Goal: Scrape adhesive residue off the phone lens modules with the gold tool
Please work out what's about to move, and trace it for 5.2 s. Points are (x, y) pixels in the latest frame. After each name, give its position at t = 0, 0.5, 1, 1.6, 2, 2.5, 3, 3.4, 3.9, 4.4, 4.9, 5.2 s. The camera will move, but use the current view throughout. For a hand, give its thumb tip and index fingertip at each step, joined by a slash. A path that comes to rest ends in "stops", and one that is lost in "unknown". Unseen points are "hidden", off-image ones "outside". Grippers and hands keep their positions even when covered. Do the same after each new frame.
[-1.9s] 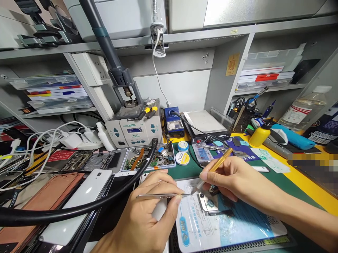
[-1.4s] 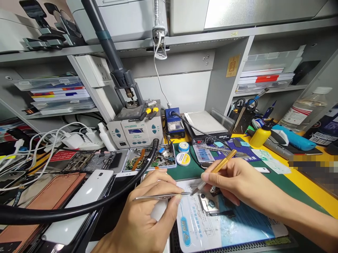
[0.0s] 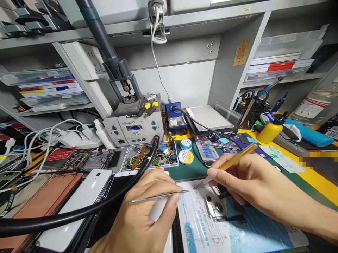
gold-handled scraper knife: (228, 164) (190, 156) (187, 156) (186, 154) (188, 152) (193, 148) (211, 162) (229, 156) (223, 178) (220, 175) (222, 176) (219, 175)
silver metal tweezers: (157, 197) (159, 202) (159, 204) (158, 206) (160, 206) (160, 204) (162, 204) (161, 204) (162, 205) (164, 206) stops
left hand: (174, 193)/(183, 193) (172, 196)/(183, 202) (172, 197)/(184, 205) (172, 197)/(186, 203) (174, 197)/(186, 206) (171, 201)/(185, 208) (171, 199)/(182, 206) (172, 198)/(184, 204) stops
right hand: (205, 174)/(212, 181) (177, 162)/(189, 171) (176, 165)/(187, 173) (174, 162)/(190, 168) (175, 158)/(189, 167) (180, 153)/(190, 162) (192, 175)/(208, 182) (200, 178)/(215, 186) (201, 183)/(202, 190) (200, 179)/(207, 195) (200, 181)/(206, 199) (197, 178)/(204, 196)

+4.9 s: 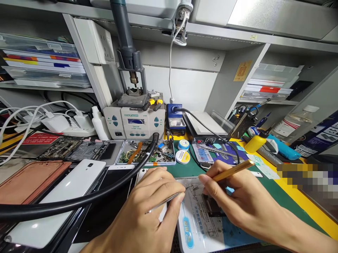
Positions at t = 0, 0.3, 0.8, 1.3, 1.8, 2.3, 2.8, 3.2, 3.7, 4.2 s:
gold-handled scraper knife: (224, 174) (221, 173) (225, 173) (224, 157) (192, 189) (190, 188) (194, 179) (193, 183) (196, 175) (221, 161)
silver metal tweezers: (168, 200) (168, 200) (169, 200) (166, 194) (164, 194) (164, 192) (165, 191) (165, 191) (164, 192) (166, 194)
left hand: (179, 192)/(190, 198) (179, 193)/(191, 199) (179, 192)/(188, 198) (179, 192)/(191, 194) (174, 193)/(184, 200) (173, 194)/(184, 201) (175, 192)/(179, 201) (175, 193)/(183, 198) (176, 194)/(183, 202) (181, 197)/(192, 196)
right hand: (204, 177)/(207, 194) (201, 175)/(205, 192) (202, 175)/(207, 194) (217, 164)/(221, 177) (198, 188)/(205, 206) (201, 189)/(203, 197) (198, 186)/(206, 192) (199, 190)/(208, 193) (198, 188)/(207, 194) (218, 180)/(211, 183)

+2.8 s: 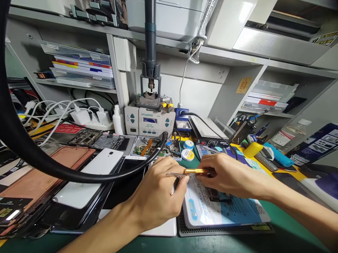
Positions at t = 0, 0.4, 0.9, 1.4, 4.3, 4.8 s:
gold-handled scraper knife: (199, 171) (198, 173) (200, 167) (222, 154) hidden hidden
silver metal tweezers: (176, 175) (177, 175) (176, 175) (180, 174) outside hidden
left hand: (185, 175)/(188, 183) (185, 176)/(191, 181) (186, 176)/(191, 183) (191, 177)/(199, 177) outside outside
right hand: (202, 176)/(208, 181) (203, 179)/(210, 181) (202, 177)/(210, 183) (219, 168)/(214, 171) unknown

